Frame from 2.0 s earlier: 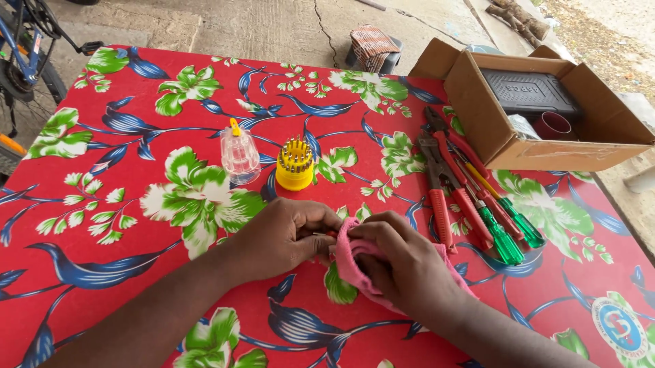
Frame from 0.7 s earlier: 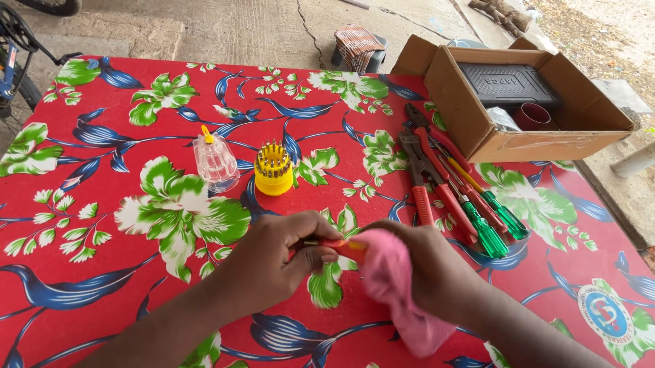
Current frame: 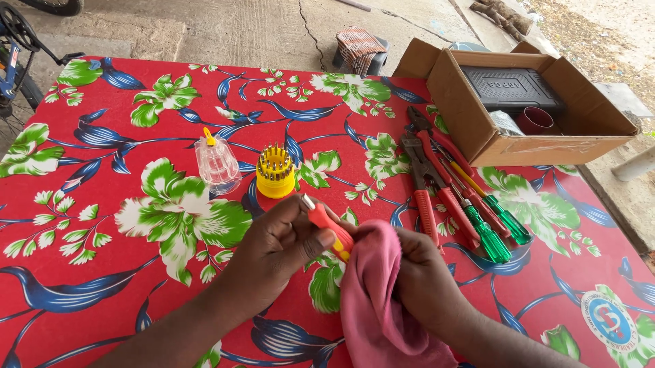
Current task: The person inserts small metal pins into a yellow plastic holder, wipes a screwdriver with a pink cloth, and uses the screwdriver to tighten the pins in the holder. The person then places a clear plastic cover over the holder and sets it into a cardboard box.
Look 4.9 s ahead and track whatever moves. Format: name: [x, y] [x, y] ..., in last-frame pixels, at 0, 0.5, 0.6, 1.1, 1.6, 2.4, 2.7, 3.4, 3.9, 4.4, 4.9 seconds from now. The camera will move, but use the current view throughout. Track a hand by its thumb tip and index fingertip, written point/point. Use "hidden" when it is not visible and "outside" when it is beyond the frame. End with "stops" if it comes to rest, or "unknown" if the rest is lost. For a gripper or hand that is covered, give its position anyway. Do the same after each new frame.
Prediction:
red and yellow screwdriver: [330, 227] [341, 256] [333, 258] [338, 259] [345, 259] [338, 250] [333, 243] [343, 267] [335, 260] [340, 260] [331, 247]
pink cloth: [376, 296] [366, 307] [370, 309] [365, 317] [363, 309] [367, 303] [366, 300] [364, 318] [373, 325] [374, 325] [370, 319]
left hand: [330, 237]/[330, 228] [343, 280]/[333, 248] [342, 277]/[340, 246] [331, 273]/[337, 246] [330, 269]/[345, 241] [342, 267]/[339, 236] [334, 255]/[332, 229] [330, 267]/[346, 259] [333, 274]/[337, 244] [322, 268]/[349, 243] [327, 254]/[326, 230]
right hand: [375, 253]/[358, 242] [370, 273]/[357, 244] [370, 276]/[357, 246] [377, 284]/[353, 248] [368, 247]/[351, 246] [375, 265]/[376, 190] [366, 268]/[390, 214] [365, 272]/[347, 269] [360, 292]/[374, 269] [358, 275]/[350, 275] [363, 278]/[360, 258]

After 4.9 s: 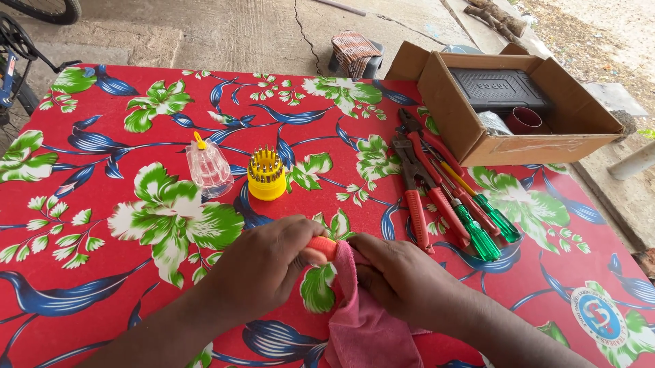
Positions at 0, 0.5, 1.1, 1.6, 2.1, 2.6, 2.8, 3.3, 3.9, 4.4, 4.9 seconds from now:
red and yellow screwdriver: [323, 248] [322, 244] [324, 237] [324, 243] [316, 234] [323, 233] [318, 241] [327, 260] [313, 243] [314, 239] [312, 225]
pink cloth: [363, 319] [374, 314] [365, 303] [364, 308] [357, 307] [359, 298] [351, 311] [367, 316] [342, 315] [348, 313] [357, 308]
left hand: [319, 255]/[318, 231] [321, 259]/[315, 248] [315, 252]/[309, 243] [301, 228]/[305, 245] [308, 234]/[302, 233] [314, 247]/[316, 222] [324, 255]/[320, 240] [315, 267]/[332, 252] [321, 260]/[325, 234] [316, 248]/[327, 232] [301, 226]/[314, 213]
right hand: [356, 278]/[353, 259] [369, 256]/[376, 251] [373, 242]/[374, 244] [376, 259]/[355, 258] [362, 256]/[360, 256] [380, 234]/[371, 230] [338, 278]/[334, 233] [361, 265]/[351, 274] [346, 268]/[347, 266] [357, 265]/[350, 257] [370, 259]/[370, 238]

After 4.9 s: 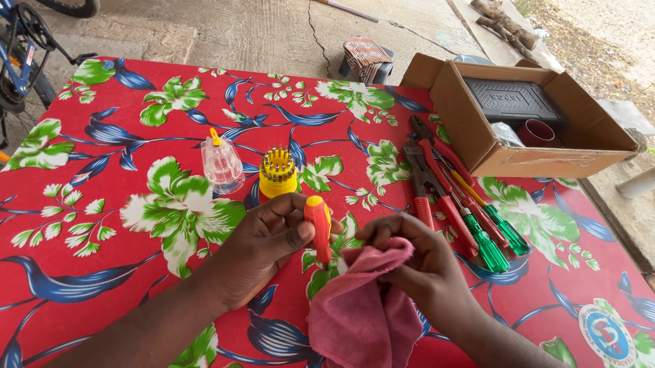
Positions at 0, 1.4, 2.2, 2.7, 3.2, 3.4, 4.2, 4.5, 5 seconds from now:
red and yellow screwdriver: [320, 227] [338, 242] [339, 243] [343, 240] [341, 240] [345, 237] [330, 233] [326, 239] [319, 234]
pink cloth: [362, 312] [355, 304] [349, 305] [342, 314] [339, 317] [339, 316] [339, 315] [339, 316] [335, 310]
left hand: [310, 227]/[323, 215] [325, 257]/[334, 229] [325, 255]/[339, 233] [334, 256]/[333, 237] [331, 252]/[332, 242] [329, 247]/[331, 236] [317, 242]/[323, 221] [322, 254]/[331, 219] [323, 246]/[322, 216]
right hand: [377, 264]/[377, 242] [368, 246]/[367, 231] [376, 234]/[379, 237] [366, 247]/[369, 235] [349, 251]/[363, 248] [354, 250]/[371, 250] [358, 243]/[368, 242] [344, 249]/[356, 241] [352, 241]/[363, 236]

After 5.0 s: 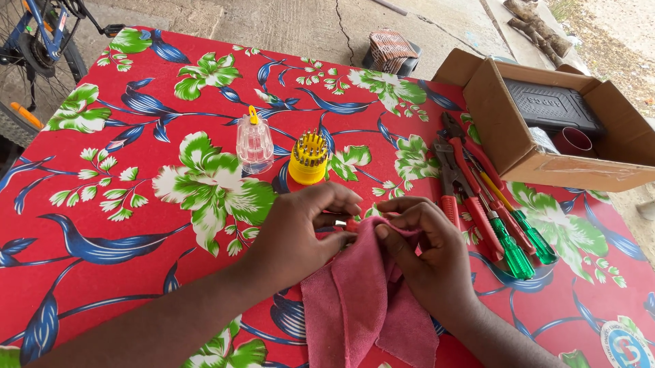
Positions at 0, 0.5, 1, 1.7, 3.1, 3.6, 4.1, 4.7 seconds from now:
red and yellow screwdriver: [351, 222] [353, 225] [358, 223] [364, 220] [375, 214] [409, 231] [398, 246] [398, 235]
pink cloth: [362, 298] [360, 300] [362, 302] [372, 304] [381, 286] stops
yellow holder with metal bits: [308, 158] [308, 158] [308, 158] [308, 158] [308, 158] [311, 158] [310, 158] [314, 189]
left hand: [355, 235]/[357, 204] [356, 233]/[358, 200] [355, 237]/[369, 205] [348, 224]/[359, 201] [340, 195]/[351, 205] [320, 184]/[299, 146] [313, 175]/[293, 137] [319, 204]/[305, 176]
right hand: [383, 232]/[395, 228] [378, 236]/[395, 234] [369, 234]/[377, 228] [412, 258]/[410, 242] [383, 269]/[392, 208] [408, 247]/[426, 215] [404, 251]/[403, 231] [401, 243]/[405, 221]

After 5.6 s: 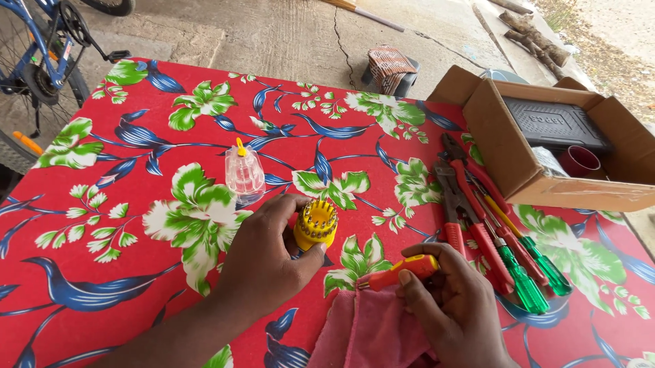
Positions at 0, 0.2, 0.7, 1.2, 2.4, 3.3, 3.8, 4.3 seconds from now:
red and yellow screwdriver: [400, 272] [404, 269] [452, 230] [444, 267] [434, 278] [429, 285] [436, 273] [429, 266]
yellow holder with metal bits: [316, 225] [338, 229] [362, 251] stops
left hand: [320, 248]/[312, 210] [337, 258]/[326, 206] [358, 276]/[351, 227] [348, 275]/[350, 233] stops
right hand: [406, 279]/[407, 258] [410, 271]/[411, 247] [449, 251]/[494, 224] [439, 283]/[507, 267] [432, 299]/[492, 275] [429, 306]/[483, 279] [437, 291]/[497, 267] [428, 283]/[482, 265]

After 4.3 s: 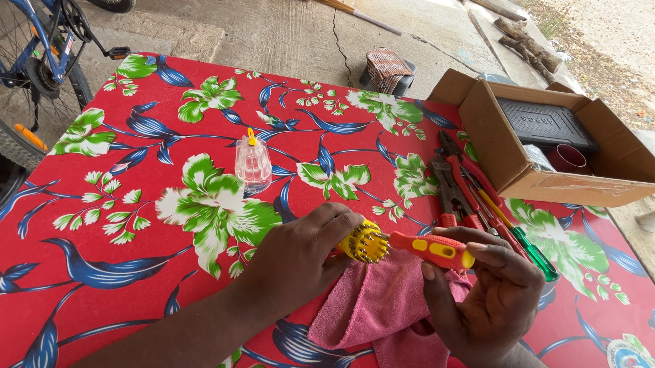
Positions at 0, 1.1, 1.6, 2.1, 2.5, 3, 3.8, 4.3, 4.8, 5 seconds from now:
red and yellow screwdriver: [431, 248] [456, 219] [445, 224] [440, 224] [440, 226] [451, 226] [446, 217] [439, 218] [448, 213] [451, 214]
left hand: [352, 264]/[355, 219] [356, 262]/[356, 215] [357, 263]/[357, 215] [355, 267]/[376, 218] [353, 269]/[372, 223] [354, 269]/[370, 218] [353, 268]/[360, 210] stops
right hand: [429, 265]/[481, 245] [465, 232]/[509, 215] [450, 238]/[496, 219] [449, 238]/[489, 216] [445, 240]/[488, 221] [458, 238]/[503, 222] [470, 222]/[478, 206] [460, 214]/[448, 211] [474, 211]/[468, 197] [467, 221]/[488, 202]

